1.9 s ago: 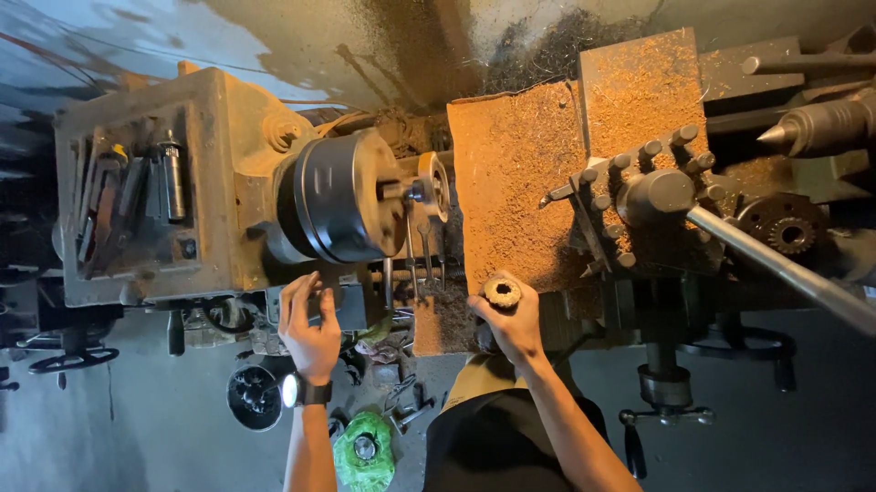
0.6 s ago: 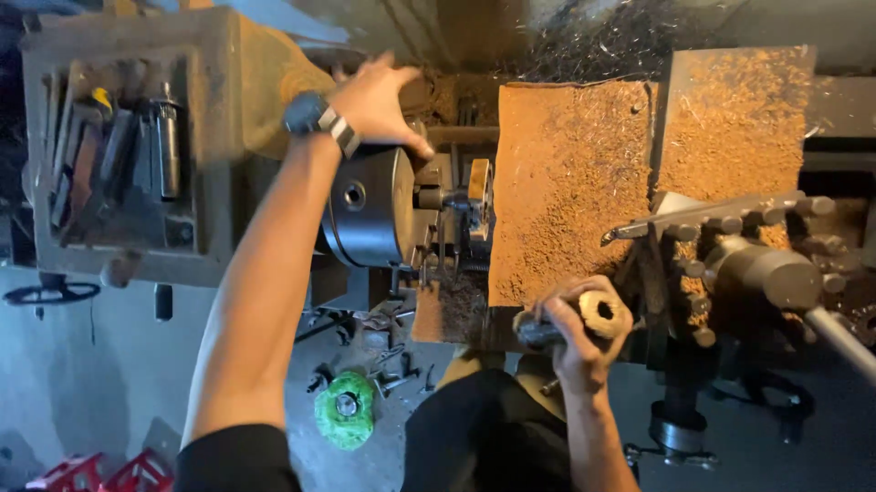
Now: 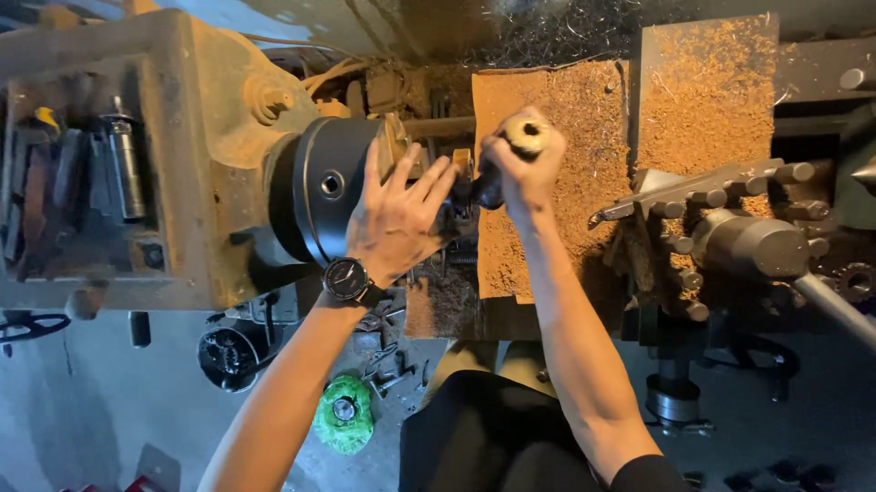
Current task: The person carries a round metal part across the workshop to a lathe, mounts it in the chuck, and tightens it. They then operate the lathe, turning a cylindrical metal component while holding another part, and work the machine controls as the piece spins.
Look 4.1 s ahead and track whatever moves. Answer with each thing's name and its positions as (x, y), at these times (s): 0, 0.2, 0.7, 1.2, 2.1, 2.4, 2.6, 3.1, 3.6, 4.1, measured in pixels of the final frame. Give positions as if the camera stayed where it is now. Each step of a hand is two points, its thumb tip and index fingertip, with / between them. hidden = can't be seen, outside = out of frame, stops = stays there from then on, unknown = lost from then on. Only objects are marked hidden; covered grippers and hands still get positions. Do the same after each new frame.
brass-ended cylindrical metal bar: (515, 150) (529, 146) (559, 173) (536, 342) (551, 358) (551, 357) (551, 358) (550, 356) (513, 354) (484, 167)
round lathe chuck: (345, 189) (347, 189) (341, 186) (348, 198) (348, 198) (348, 198) (348, 198) (348, 198) (353, 197) (349, 209)
round metal disc workpiece: (461, 178) (461, 178) (461, 178) (461, 178) (461, 178) (461, 178) (461, 178) (461, 178) (461, 178) (467, 198)
small black lathe control lever: (268, 314) (268, 314) (268, 314) (268, 314) (259, 314) (276, 335) (289, 338) (277, 335) (266, 333) (256, 330)
left hand: (457, 237)/(452, 162) (464, 231)/(450, 161) (453, 236)/(449, 158) (279, 329)/(241, 339) (271, 320)/(259, 311) (286, 329)/(272, 317) (302, 328)/(290, 316) (355, 296)/(327, 272) (396, 244)/(348, 153) (488, 265)/(475, 240)
right hand: (493, 138)/(502, 136) (511, 130)/(517, 127) (495, 182)/(504, 172) (505, 340)/(513, 336) (516, 362)/(527, 360) (517, 363)/(526, 359) (518, 365)/(528, 362) (517, 362)/(528, 360) (501, 338)/(503, 331) (496, 197)/(479, 138)

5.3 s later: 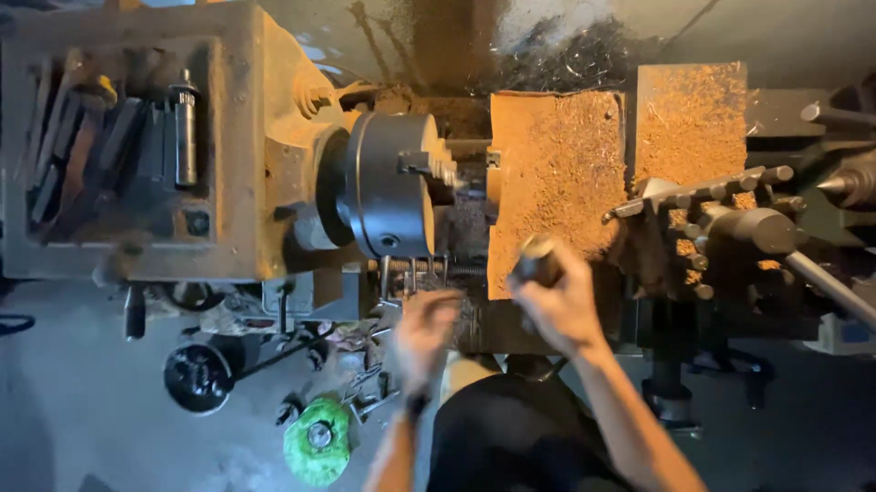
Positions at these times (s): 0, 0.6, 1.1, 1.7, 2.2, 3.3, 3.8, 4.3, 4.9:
brass-ended cylindrical metal bar: (534, 265) (516, 332) (516, 339) (520, 335) (523, 329) (530, 328) (564, 304) (550, 138) (565, 136)
left hand: (438, 296)/(438, 286) (294, 297)/(286, 309) (286, 298)/(283, 313) (296, 316)/(277, 298) (449, 308)/(446, 290) (466, 295)/(467, 278) (485, 229)/(464, 176) (486, 226)/(494, 161) (481, 212)/(490, 160)
right hand: (516, 281)/(523, 259) (500, 356)/(500, 329) (502, 364)/(500, 335) (505, 359)/(506, 332) (511, 354)/(510, 324) (519, 350)/(516, 319) (539, 308)/(546, 294) (530, 128)/(539, 124) (549, 123)/(556, 115)

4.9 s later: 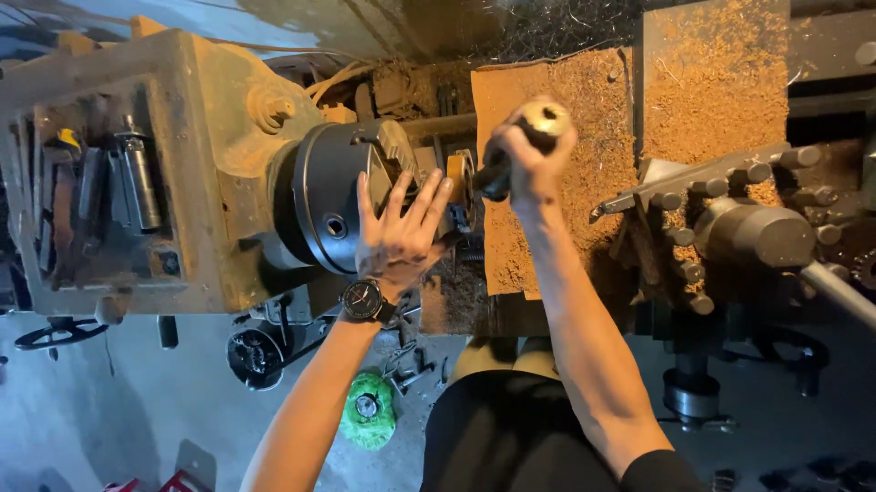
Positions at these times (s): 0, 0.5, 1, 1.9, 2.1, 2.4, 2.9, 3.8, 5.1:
brass-ended cylindrical metal bar: (527, 144) (511, 316) (515, 334) (517, 335) (517, 335) (519, 331) (529, 149) (535, 141) (525, 347)
left hand: (448, 232)/(446, 179) (304, 317)/(268, 322) (292, 308)/(290, 319) (291, 326)/(275, 314) (297, 317)/(285, 306) (361, 279)/(347, 259) (451, 244)/(446, 180) (458, 233)/(445, 176) (283, 316)/(281, 327)
right hand: (506, 132)/(515, 121) (483, 321)/(494, 318) (486, 339)/(498, 335) (488, 343)/(500, 340) (489, 343)/(500, 341) (491, 338)/(502, 335) (510, 139)/(518, 133) (512, 132)/(522, 122) (494, 352)/(506, 347)

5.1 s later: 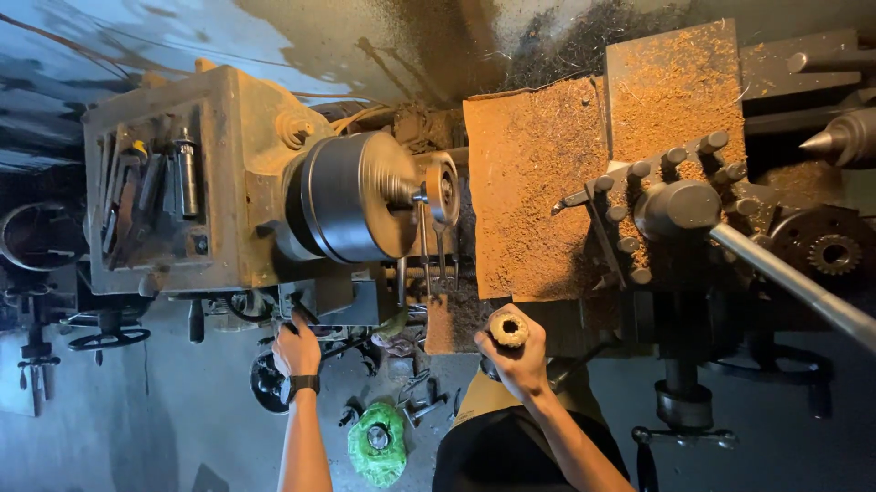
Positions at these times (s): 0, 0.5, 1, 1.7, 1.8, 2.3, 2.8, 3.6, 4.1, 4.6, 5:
brass-ended cylindrical metal bar: (506, 332) (509, 332) (517, 342) (520, 338) (522, 337) (523, 338) (521, 339) (501, 263) (447, 156) (438, 130) (468, 257)
round metal disc workpiece: (441, 190) (441, 190) (441, 190) (441, 190) (441, 190) (441, 190) (441, 190) (441, 190) (470, 196) (455, 198) (446, 195)
left hand: (296, 311)/(295, 324) (299, 319)/(291, 305) (316, 267)/(287, 240) (332, 149)/(327, 137) (331, 150)/(327, 138) (333, 148)/(325, 136) (326, 135)/(312, 159) (406, 280)/(399, 265) (487, 216)/(480, 197) (483, 216)/(479, 196) (386, 320)/(384, 310)
right hand: (477, 336)/(489, 333) (481, 336)/(494, 333) (487, 348)/(500, 348) (492, 344)/(505, 345) (493, 344)/(506, 344) (494, 342)/(506, 343) (495, 341)/(511, 343) (486, 287)/(480, 232) (470, 169)/(442, 133) (456, 154)/(426, 113) (446, 273)/(458, 252)

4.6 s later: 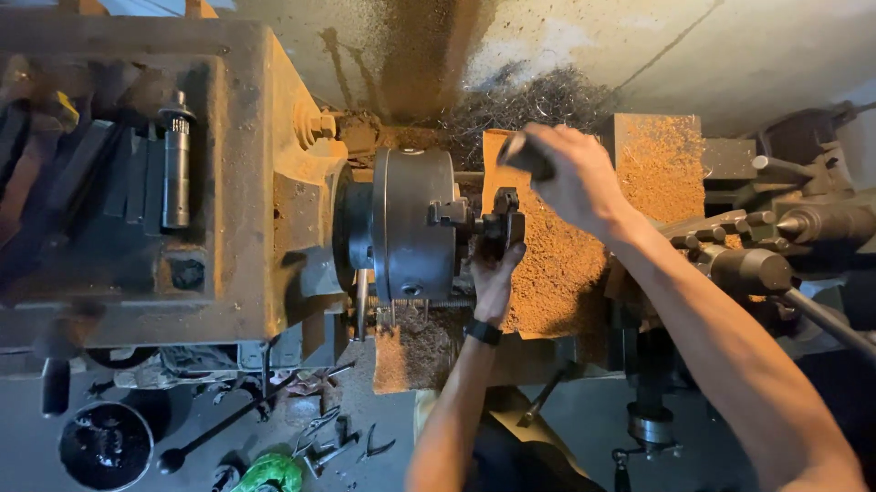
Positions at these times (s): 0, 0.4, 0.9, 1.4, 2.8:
brass-ended cylindrical metal bar: (527, 156) (585, 298) (537, 396) (558, 395) (567, 378)
round lathe chuck: (415, 225) (415, 225) (415, 225) (415, 225) (376, 220)
small black lathe control lever: (266, 369) (266, 369) (232, 345) (272, 352) (465, 363)
left hand: (520, 248)/(502, 225) (414, 363)/(405, 350) (233, 343)/(215, 363) (261, 340)/(247, 367) (408, 132)/(370, 138)
right hand: (538, 183)/(522, 135) (554, 314)/(576, 293) (529, 423)/(527, 396) (550, 421)/(546, 395) (559, 401)/(560, 380)

